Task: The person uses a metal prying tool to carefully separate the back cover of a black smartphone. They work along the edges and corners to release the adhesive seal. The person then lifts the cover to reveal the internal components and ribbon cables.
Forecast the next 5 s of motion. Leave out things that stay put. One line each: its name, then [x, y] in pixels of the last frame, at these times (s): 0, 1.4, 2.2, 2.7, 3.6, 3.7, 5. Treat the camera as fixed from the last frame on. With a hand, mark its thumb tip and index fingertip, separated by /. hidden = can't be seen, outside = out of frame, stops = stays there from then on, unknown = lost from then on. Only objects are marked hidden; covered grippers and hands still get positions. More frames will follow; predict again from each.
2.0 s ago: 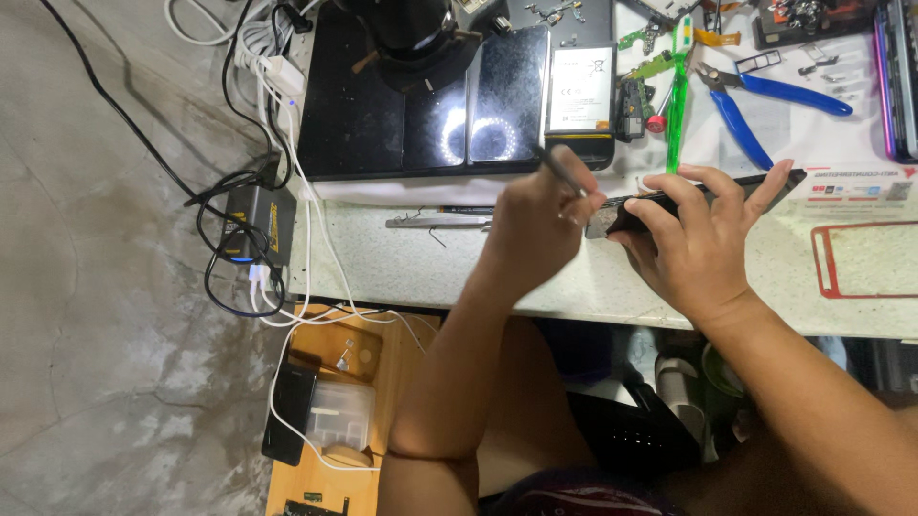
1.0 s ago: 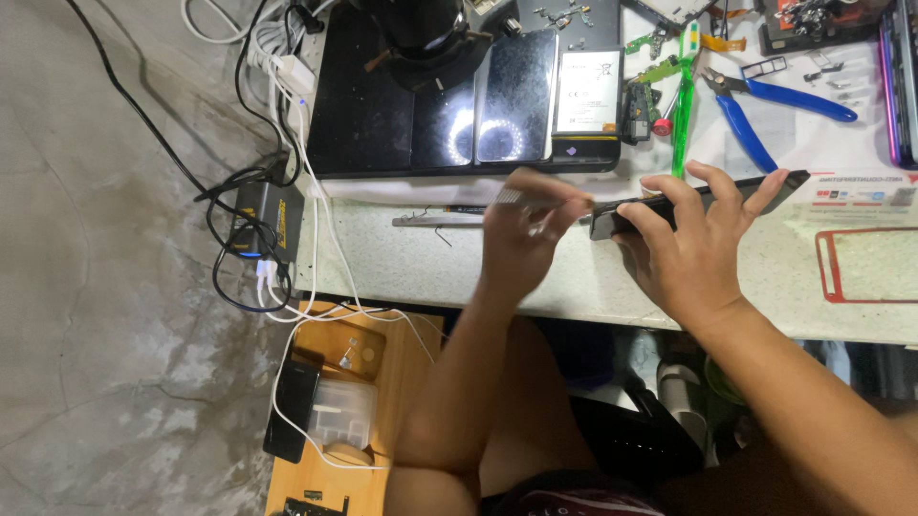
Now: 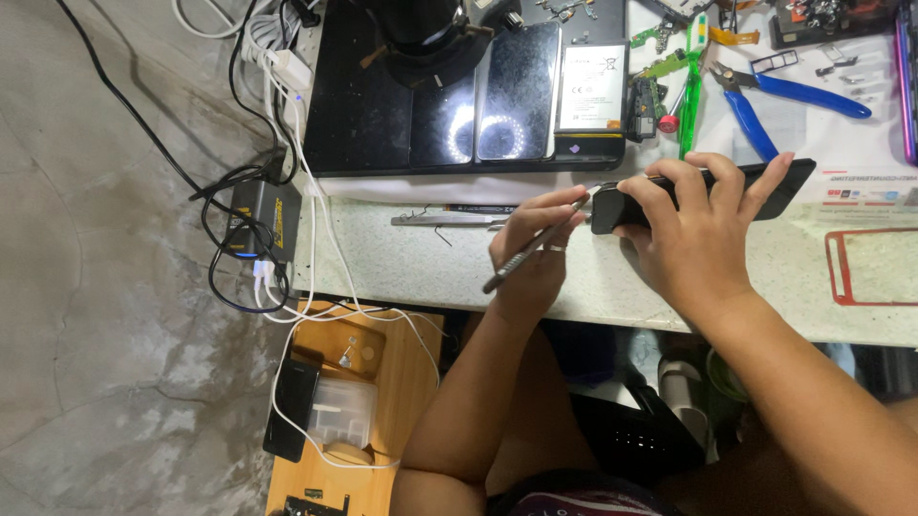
metal craft knife with ribbed grip: [536, 242] [577, 255] [564, 227] [541, 205] [578, 249] [563, 238] [525, 166]
left hand: [584, 217]/[568, 210] [585, 223]/[596, 213] [592, 200]/[590, 195] [589, 200]/[575, 197] [582, 217]/[593, 212] [592, 205]/[584, 212] [572, 180]/[561, 176]

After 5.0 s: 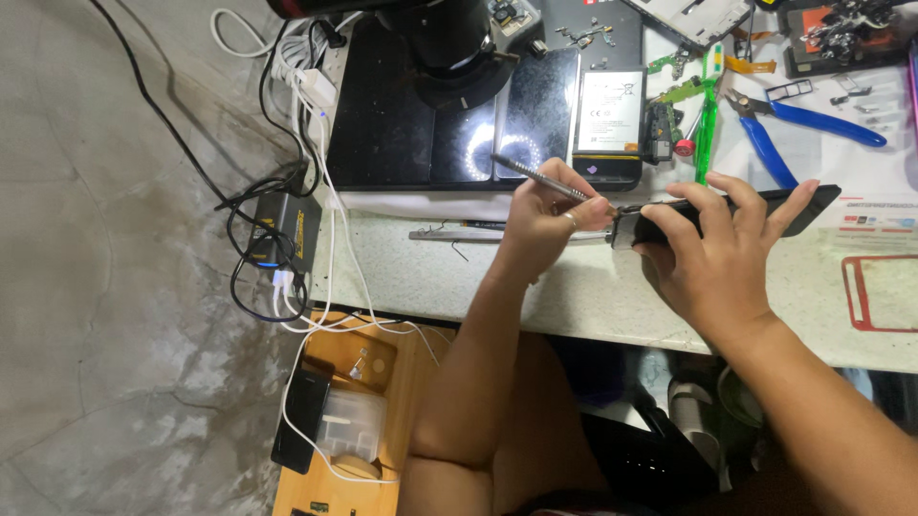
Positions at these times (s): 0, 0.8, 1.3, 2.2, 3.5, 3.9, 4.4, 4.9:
black smartphone: [724, 215] [720, 217] [724, 224] [716, 213] [713, 216] [710, 214] stops
metal craft knife with ribbed grip: [554, 185] [527, 259] [579, 277] [560, 234] [570, 210] [561, 177] [566, 159] [591, 125]
left hand: [602, 200]/[590, 196] [584, 241]/[577, 229] [619, 231]/[604, 224] [607, 209]/[601, 202] [616, 194]/[607, 194] [612, 188]/[603, 182] [612, 187]/[601, 172] [619, 177]/[608, 129]
right hand: [644, 246]/[648, 216] [643, 247]/[657, 223] [640, 230]/[656, 204] [634, 226]/[651, 192] [634, 229]/[646, 191] [634, 231]/[644, 191] [632, 234]/[641, 194] [626, 233]/[651, 192]

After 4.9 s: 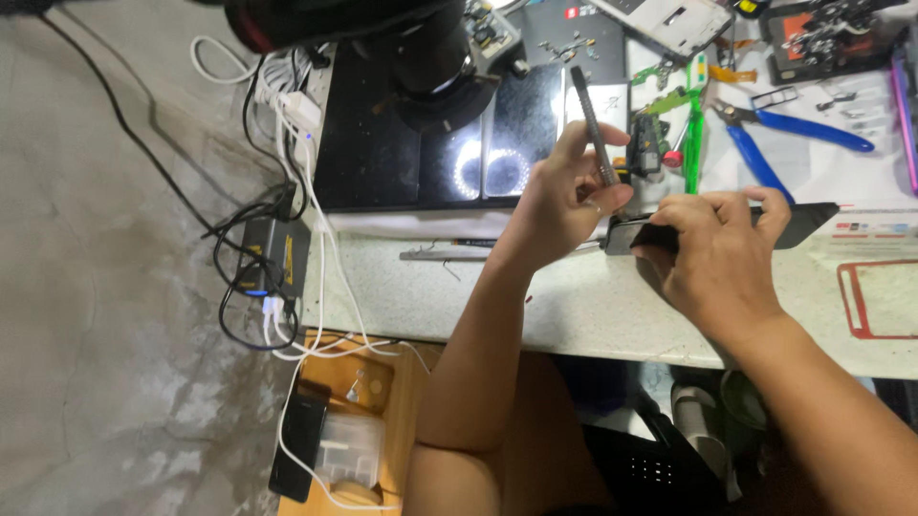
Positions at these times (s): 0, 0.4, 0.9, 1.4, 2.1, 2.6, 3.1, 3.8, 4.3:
black smartphone: [720, 229] [712, 226] [704, 234] [698, 232] [699, 227] [715, 234] [713, 232] [705, 241] [706, 248]
metal craft knife with ribbed grip: [595, 139] [572, 164] [572, 164] [579, 193] [576, 184] [587, 205] [605, 203] [657, 176] [671, 198]
left hand: [628, 193]/[615, 143] [614, 199]/[599, 163] [612, 212]/[599, 178] [616, 217]/[602, 193] [612, 214]/[600, 195] [629, 226]/[613, 210] [633, 224]/[626, 209] [635, 228]/[617, 203] [471, 247]/[469, 245]
right hand: [636, 250]/[663, 208] [634, 248]/[634, 216] [625, 253]/[626, 232] [622, 248]/[623, 224] [650, 240]/[666, 214] [660, 244]/[678, 221] [661, 246]/[679, 216] [621, 238]/[647, 225] [620, 241]/[635, 231]

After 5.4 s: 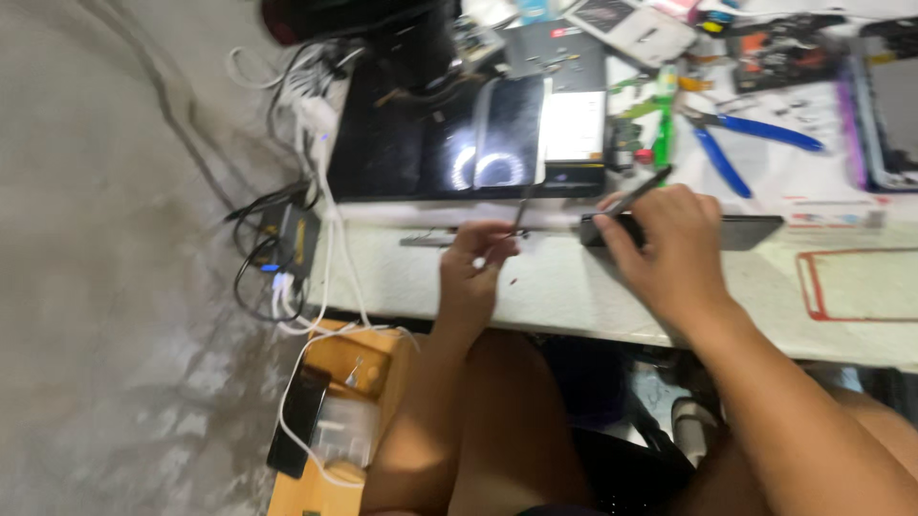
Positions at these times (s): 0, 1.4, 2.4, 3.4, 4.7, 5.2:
metal craft knife with ribbed grip: [635, 192] [659, 208] [654, 213] [672, 226] [687, 227] [678, 228]
thin metal prying tool: [519, 218] [500, 202] [520, 226] [540, 220] [562, 230] [564, 203]
left hand: [514, 242]/[509, 228] [514, 201]/[533, 198] [558, 217]/[559, 215] [574, 217]/[568, 216] [604, 223]/[595, 221] [596, 204]/[590, 206]
right hand: [600, 222]/[611, 208] [600, 226]/[607, 212] [600, 230]/[607, 215] [616, 237]/[627, 224] [627, 240]/[634, 222] [627, 239]/[637, 223]

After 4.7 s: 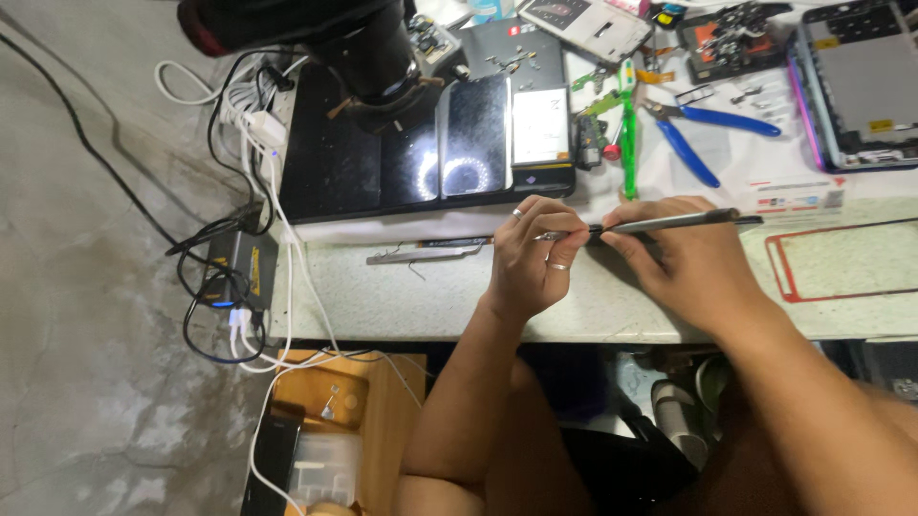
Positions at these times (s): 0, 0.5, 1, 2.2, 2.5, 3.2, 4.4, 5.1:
black smartphone: [664, 226] [665, 225] [666, 225] [676, 222] [687, 224] [684, 227] [694, 226] [691, 223]
metal craft knife with ribbed grip: [668, 222] [659, 224] [680, 223] [667, 234] [673, 234] [673, 234] [715, 231] [692, 230]
thin metal prying tool: [545, 236] [542, 208] [536, 226] [580, 231] [589, 225] [587, 208] [624, 243] [619, 255]
left hand: [586, 226]/[578, 224] [575, 206]/[570, 208] [570, 218]/[568, 217] [603, 227]/[598, 226] [611, 226]/[605, 222] [615, 212]/[600, 213] [648, 224]/[642, 220] [643, 234]/[640, 227]
right hand: [610, 240]/[615, 221] [610, 240]/[618, 222] [616, 240]/[619, 216] [619, 238]/[629, 220] [628, 240]/[638, 223] [629, 242]/[635, 227] [653, 239]/[659, 212] [649, 238]/[655, 216]

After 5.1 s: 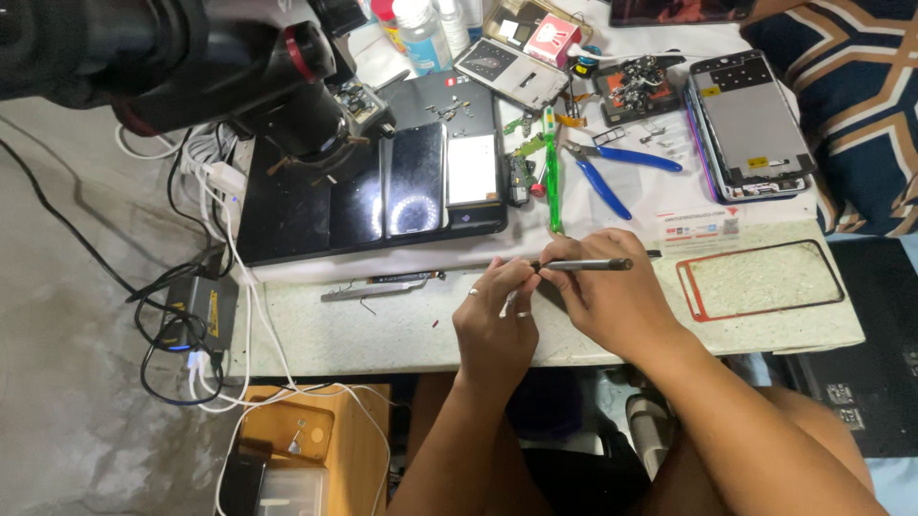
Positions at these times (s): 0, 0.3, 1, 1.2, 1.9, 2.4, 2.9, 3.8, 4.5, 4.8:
metal craft knife with ribbed grip: [582, 265] [584, 268] [598, 280] [604, 276] [606, 271] [671, 243] [645, 250] [629, 263] stops
thin metal prying tool: [512, 292] [522, 270] [519, 256] [509, 282] [508, 247] [507, 254] [504, 257] [501, 256] [496, 292] [497, 258]
left hand: [532, 273]/[527, 267] [530, 268]/[528, 265] [534, 260]/[525, 264] [533, 274]/[523, 268] [531, 251]/[521, 253] [528, 255]/[514, 256] [527, 258]/[513, 257] [524, 256]/[510, 256] [521, 277]/[516, 272] [515, 256]/[510, 256]
right hand: [548, 273]/[550, 254] [548, 276]/[549, 259] [553, 283]/[559, 270] [557, 281]/[561, 261] [552, 277]/[555, 257] [598, 260]/[593, 250] [578, 270]/[576, 261] [563, 276]/[564, 261] stops

